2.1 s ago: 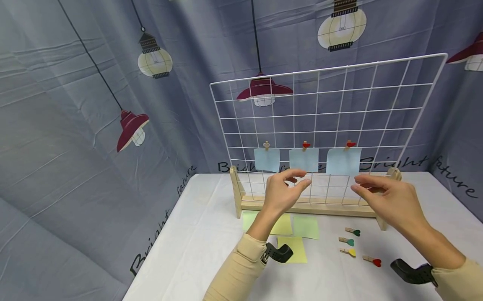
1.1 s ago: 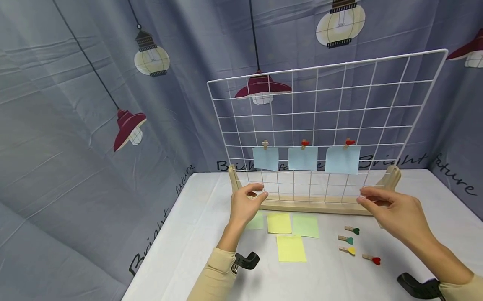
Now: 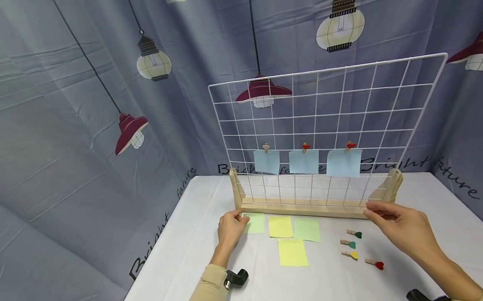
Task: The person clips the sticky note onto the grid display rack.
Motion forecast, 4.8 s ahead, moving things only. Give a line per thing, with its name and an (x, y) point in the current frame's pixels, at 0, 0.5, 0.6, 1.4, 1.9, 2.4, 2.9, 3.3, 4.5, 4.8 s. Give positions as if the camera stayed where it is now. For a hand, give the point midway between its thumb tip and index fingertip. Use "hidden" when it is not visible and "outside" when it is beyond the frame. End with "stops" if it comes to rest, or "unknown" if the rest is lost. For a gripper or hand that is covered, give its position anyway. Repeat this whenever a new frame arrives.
right hand: (372, 210) (371, 215) (371, 215) (373, 217) (373, 222) (377, 228) (378, 229) (378, 232) (382, 259) (380, 262)

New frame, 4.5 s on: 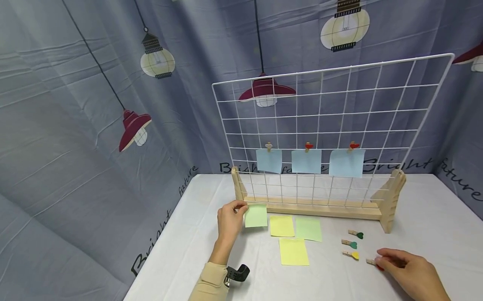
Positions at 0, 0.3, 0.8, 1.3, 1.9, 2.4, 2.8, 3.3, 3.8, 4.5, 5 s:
light green sticky note: (256, 216) (256, 216) (256, 216) (256, 214) (256, 213) (255, 212) (256, 210) (255, 209) (257, 208) stops
wooden clip with red heart: (374, 263) (373, 263) (374, 263) (372, 263) (372, 257) (362, 240) (350, 229) (343, 223) (333, 216) (315, 206) (299, 203)
left hand: (254, 205) (254, 206) (255, 205) (254, 204) (255, 203) (253, 201) (253, 199) (253, 198) stops
right hand: (383, 259) (381, 262) (382, 267) (380, 268) (380, 262) (370, 240) (359, 230) (351, 222) (342, 215) (323, 206) (308, 203)

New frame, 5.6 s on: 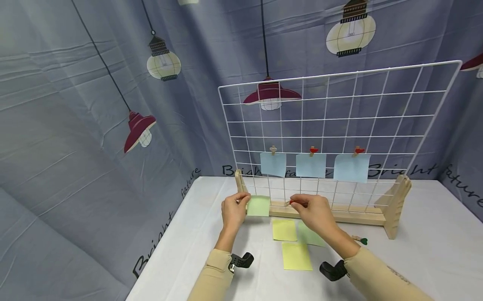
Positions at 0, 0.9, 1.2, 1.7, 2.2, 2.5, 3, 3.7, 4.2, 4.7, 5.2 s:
wooden clip with red heart: (290, 203) (274, 192) (271, 191) (268, 187) stops
right hand: (297, 202) (281, 191) (277, 190) (274, 188) (272, 186) (271, 187) (270, 185) (270, 185) (273, 184) (281, 188) (302, 194)

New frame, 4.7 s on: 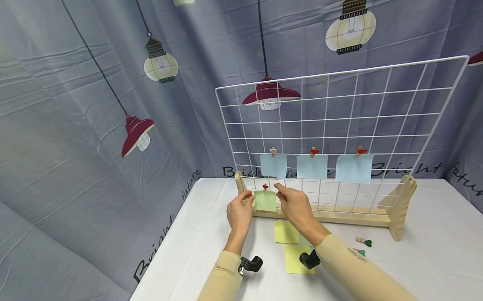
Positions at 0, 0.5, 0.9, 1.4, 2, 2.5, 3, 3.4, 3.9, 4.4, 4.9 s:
left hand: (259, 193) (260, 199) (265, 202) (272, 208) (277, 216) (282, 222) (283, 224) (284, 226) (286, 228) (285, 225) (284, 220)
right hand: (281, 189) (304, 196) (313, 206) (323, 215) (337, 222) (354, 227) (373, 231) (379, 236) (379, 241) (377, 243) (375, 244)

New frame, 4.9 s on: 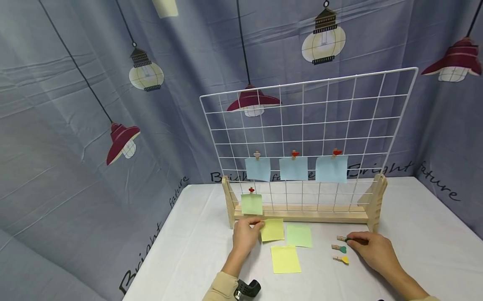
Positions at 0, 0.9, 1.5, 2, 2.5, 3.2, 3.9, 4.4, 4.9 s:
yellow sticky note: (272, 230) (273, 226) (273, 222) (273, 221) (274, 216) (275, 211) (276, 208) stops
wooden clip with dark green heart: (343, 238) (340, 233) (328, 219) (315, 213) (305, 205) (298, 200) (291, 196) (286, 193) (284, 192)
left hand: (270, 222) (268, 217) (271, 213) (271, 211) (271, 206) (272, 202) (273, 199) stops
right hand: (355, 239) (349, 231) (337, 217) (324, 211) (315, 203) (308, 198) (300, 194) (295, 191) (292, 191)

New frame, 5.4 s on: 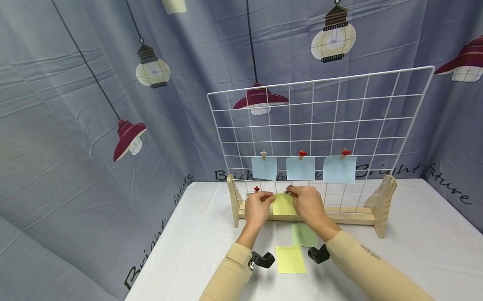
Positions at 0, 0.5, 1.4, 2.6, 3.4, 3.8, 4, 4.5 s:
left hand: (281, 195) (281, 196) (279, 197) (283, 207) (287, 219) (289, 231) (289, 238) (290, 248)
right hand: (295, 191) (294, 189) (301, 195) (321, 214) (332, 219) (337, 222) (340, 225) (346, 226)

